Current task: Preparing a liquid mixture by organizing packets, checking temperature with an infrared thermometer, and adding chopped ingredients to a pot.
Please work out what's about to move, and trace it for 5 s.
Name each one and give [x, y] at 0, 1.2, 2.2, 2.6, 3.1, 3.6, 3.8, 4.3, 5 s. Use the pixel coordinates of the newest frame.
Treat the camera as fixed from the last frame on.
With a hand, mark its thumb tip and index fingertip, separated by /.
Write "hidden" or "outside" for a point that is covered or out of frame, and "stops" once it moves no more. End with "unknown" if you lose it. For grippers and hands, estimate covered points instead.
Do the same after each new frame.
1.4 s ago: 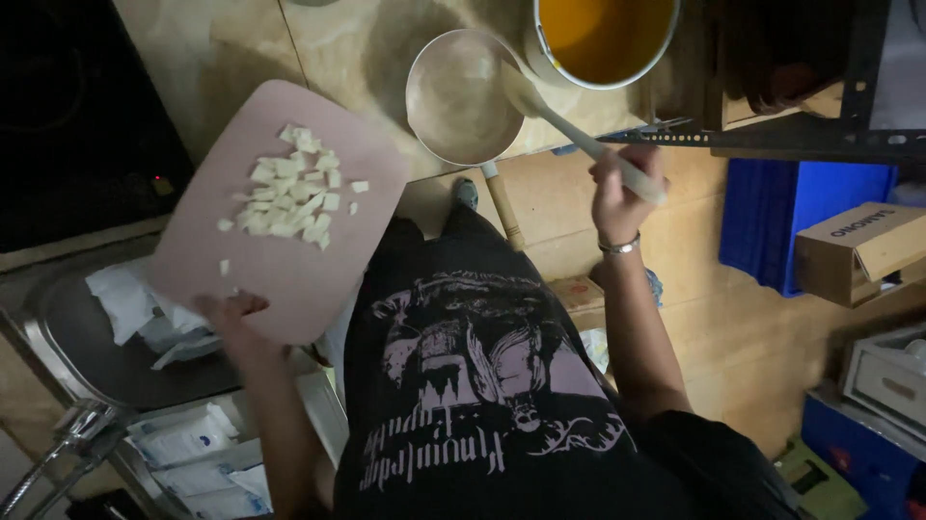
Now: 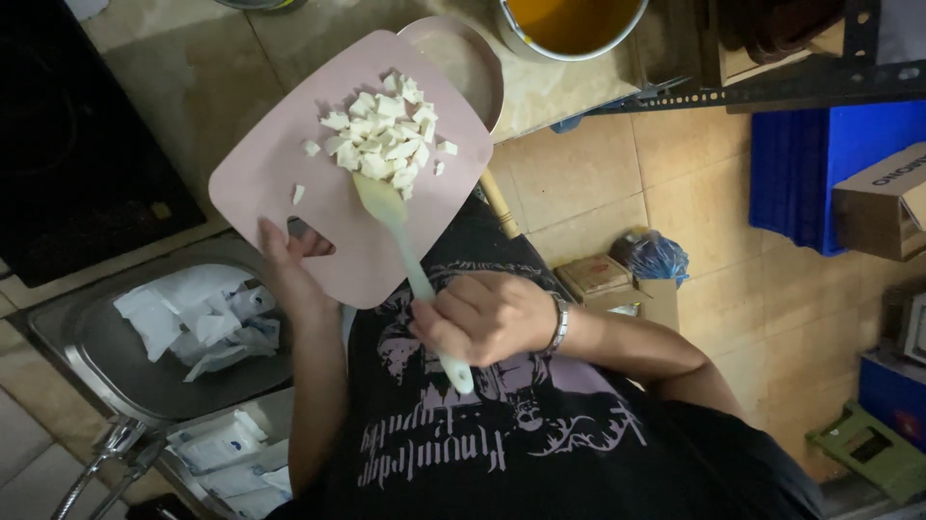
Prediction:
pink cutting board: [352, 169] [321, 167] [341, 175] [372, 185] [362, 188] [363, 194] [382, 208] [382, 202] [390, 202]
pale green silicone spatula: [411, 274] [494, 195] [464, 248] [425, 241] [454, 152] [456, 219] [441, 199] [468, 224] [395, 232]
chopped white cubes: [382, 136] [342, 123] [357, 131] [395, 131] [424, 82] [433, 71] stops
left hand: [260, 225]/[279, 209] [231, 229]/[260, 212] [252, 236]/[283, 225] [282, 233]/[313, 214] [272, 241]/[303, 223] [271, 247]/[303, 234] [288, 249]/[327, 239] [290, 247]/[315, 234] [300, 248]/[328, 238]
right hand: [421, 312]/[426, 300] [506, 233]/[512, 221] [474, 298]/[488, 286] [434, 278]/[433, 272] [458, 188]/[461, 177] [463, 260]/[473, 239] [443, 239]/[452, 225] [471, 266]/[482, 245] [400, 276]/[400, 266]

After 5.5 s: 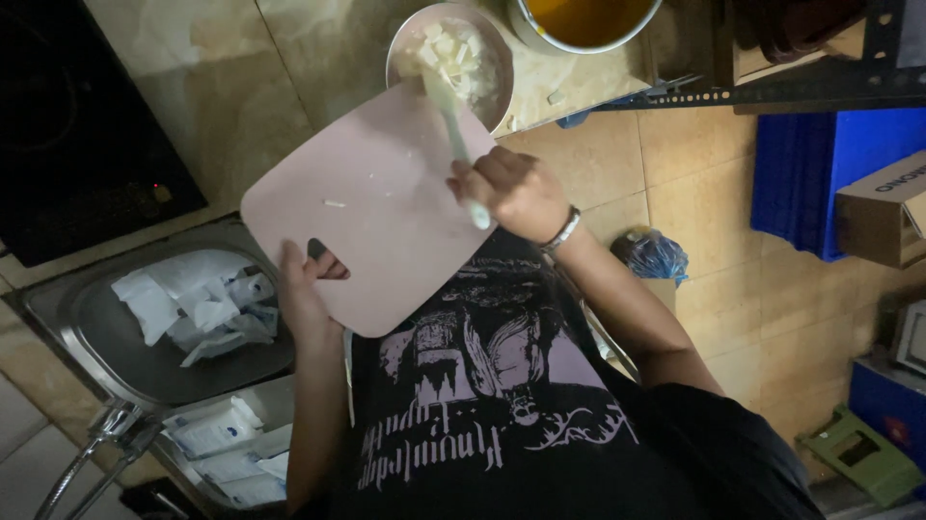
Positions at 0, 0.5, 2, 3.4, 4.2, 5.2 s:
pink cutting board: [376, 205] [310, 202] [344, 209] [311, 192] [366, 174] [371, 203]
pale green silicone spatula: [457, 142] [657, 109] [562, 128] [579, 178] [474, 152] [476, 146]
left hand: [285, 245]/[312, 240] [212, 283]/[248, 276] [269, 271]/[300, 258] [241, 290]/[265, 270] [305, 263]/[349, 249] [311, 283]/[345, 268]
right hand: [457, 181]/[470, 177] [698, 116]/[702, 108] [538, 120]/[550, 112] [557, 228]/[581, 190] [451, 214]/[477, 189] [461, 179]/[473, 173]

